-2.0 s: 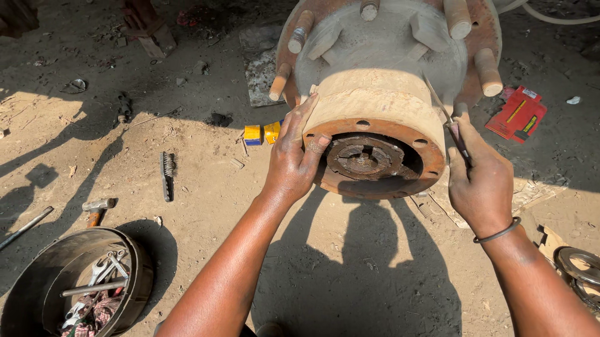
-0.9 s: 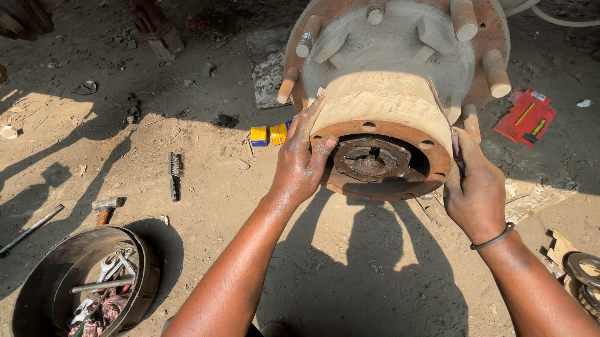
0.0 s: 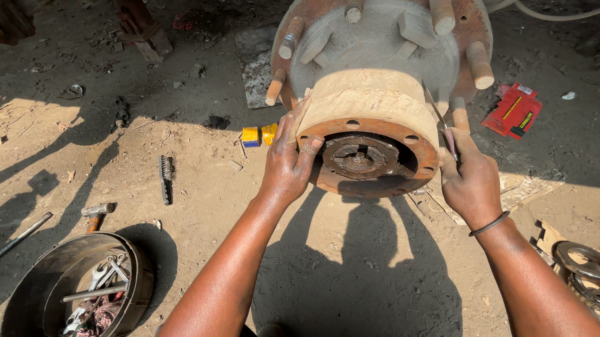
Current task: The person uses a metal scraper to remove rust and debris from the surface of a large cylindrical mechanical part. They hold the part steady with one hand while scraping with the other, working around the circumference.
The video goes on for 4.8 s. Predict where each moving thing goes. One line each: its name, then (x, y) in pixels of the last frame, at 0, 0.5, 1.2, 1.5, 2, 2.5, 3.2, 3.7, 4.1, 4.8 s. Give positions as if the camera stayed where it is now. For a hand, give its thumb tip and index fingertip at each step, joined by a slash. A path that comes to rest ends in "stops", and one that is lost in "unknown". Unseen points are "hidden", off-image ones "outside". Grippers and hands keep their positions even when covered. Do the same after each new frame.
metal scraper knife with purple handle: (443, 124) (438, 123) (436, 120) (436, 118) (433, 124) (431, 125) (428, 126) (430, 128) (433, 128) (436, 127)
right hand: (440, 149)/(445, 132) (442, 145)/(442, 141) (436, 144)/(437, 144) (436, 143)/(435, 144) (437, 142)/(434, 143) (435, 144)/(434, 145) (435, 144)/(433, 148) (436, 150)/(429, 148) (435, 150)/(434, 152) (446, 145)/(431, 156)

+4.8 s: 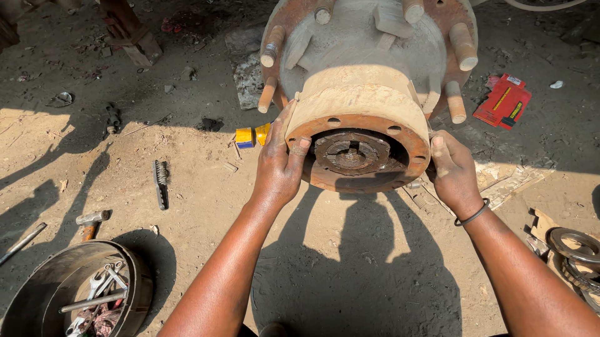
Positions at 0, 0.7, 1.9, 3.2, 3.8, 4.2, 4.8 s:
left hand: (310, 138)/(292, 105) (308, 139)/(290, 105) (300, 137)/(286, 106) (301, 140)/(286, 109) (298, 140)/(283, 110) (299, 138)/(284, 109) (298, 143)/(285, 114)
right hand: (435, 137)/(421, 149) (425, 144)/(423, 148) (427, 138)/(414, 147) (425, 136)/(419, 147) (420, 141)/(416, 137) (429, 134)/(417, 137) (426, 139)/(413, 139)

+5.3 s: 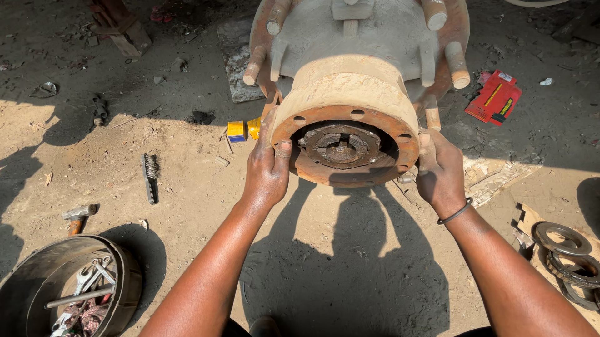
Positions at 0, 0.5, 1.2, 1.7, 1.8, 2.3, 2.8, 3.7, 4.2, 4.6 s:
large rusty wheel hub with studs: (351, 75) (346, 81) (352, 85) (349, 82) (349, 84) (353, 83) (353, 84) (352, 83) (362, 80) (356, 79)
left hand: (289, 141)/(273, 112) (284, 136)/(275, 110) (314, 140)/(281, 104) (324, 150)/(280, 103) (324, 149)/(281, 104) (326, 151)/(289, 102) (321, 152)/(283, 102) (322, 145)/(282, 100) (318, 149)/(296, 99) (289, 121)/(273, 91)
right hand: (416, 136)/(412, 144) (418, 135)/(412, 147) (416, 135)/(416, 145) (416, 133)/(410, 137) (416, 134)/(411, 140) (415, 136)/(414, 145) (420, 130)/(413, 121) (420, 130)/(418, 124) (421, 127)/(416, 131) (419, 132)/(415, 133)

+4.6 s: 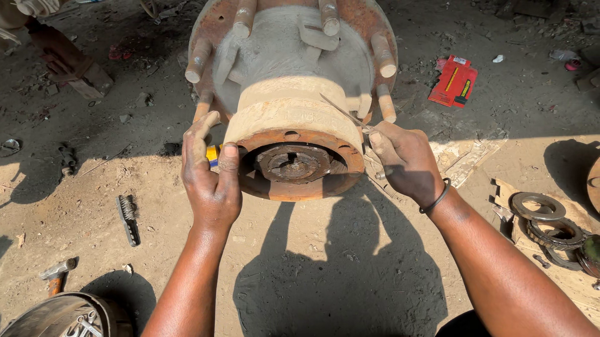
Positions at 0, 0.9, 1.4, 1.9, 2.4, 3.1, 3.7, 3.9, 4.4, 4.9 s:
metal scraper knife with purple handle: (357, 122) (357, 115) (355, 121) (351, 104) (346, 110) (345, 114) (319, 102) (313, 104) (343, 103) (356, 123)
large rusty wheel hub with studs: (294, 95) (295, 95) (301, 92) (305, 90) (306, 90) (298, 114) (290, 106) (286, 103) (287, 103) (293, 103)
left hand: (232, 147)/(215, 119) (244, 166)/(218, 139) (256, 159)/(236, 122) (264, 160)/(241, 120) (258, 157)/(242, 119) (264, 168)/(253, 129) (263, 159)/(238, 120) (262, 152)/(241, 119) (262, 150)/(244, 126) (255, 153)/(243, 125)
right hand: (368, 135)/(368, 135) (367, 129)/(365, 131) (367, 130)/(360, 133) (364, 118)/(359, 118) (361, 120)/(353, 109) (362, 123)/(372, 135) (333, 103)/(355, 108) (327, 106)/(343, 113) (354, 111)/(361, 121) (365, 127)/(368, 136)

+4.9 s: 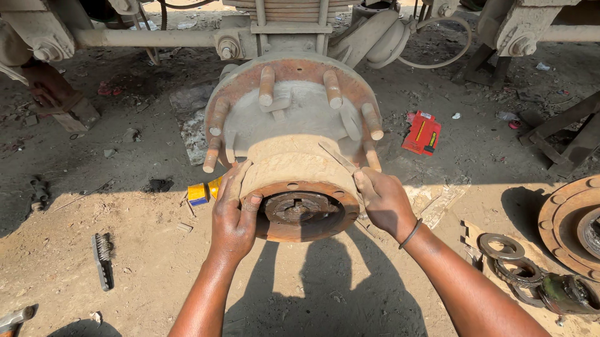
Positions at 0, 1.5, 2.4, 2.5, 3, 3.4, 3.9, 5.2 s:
metal scraper knife with purple handle: (348, 165) (316, 106) (336, 92) (332, 94) (334, 93) (340, 99) (331, 78) hidden
large rusty wheel hub with studs: (296, 147) (290, 148) (282, 143) stops
left hand: (260, 192)/(247, 164) (258, 183)/(253, 162) (253, 181)/(247, 160) stops
right hand: (356, 169)/(358, 176) (346, 118)/(358, 100) (350, 113)/(359, 96) (344, 114)/(363, 107) (342, 105)/(357, 100) (343, 101)/(368, 105) (346, 76)/(357, 67) (325, 78)/(302, 55)

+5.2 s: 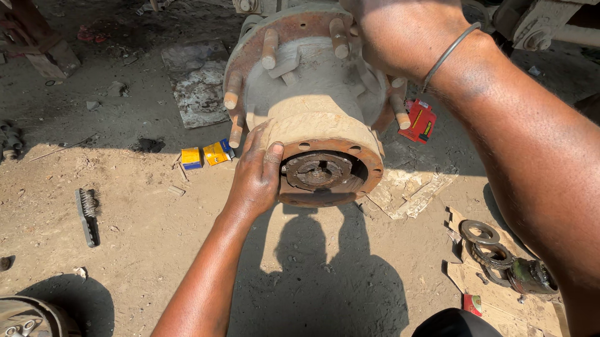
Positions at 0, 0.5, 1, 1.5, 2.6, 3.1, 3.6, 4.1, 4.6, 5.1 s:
metal scraper knife with purple handle: hidden (368, 35) (370, 44) hidden (376, 71) (398, 120) (402, 121) (386, 128) (398, 144) (392, 142)
large rusty wheel hub with studs: (313, 107) (313, 109) (317, 108) (319, 107) (316, 108) (324, 107) (333, 109) (328, 110) (326, 108) (323, 106)
left hand: (279, 143)/(271, 124) (278, 144)/(270, 124) (278, 144)/(271, 125) (278, 143)/(270, 124) (278, 142)/(271, 123) (276, 144)/(270, 124) (268, 151)/(267, 126) (264, 153)/(261, 129) (259, 157)/(256, 131) (255, 157)/(253, 133)
right hand: (374, 48)/(355, 19) (370, 39)/(378, 25) (384, 36)/(395, 21) unknown

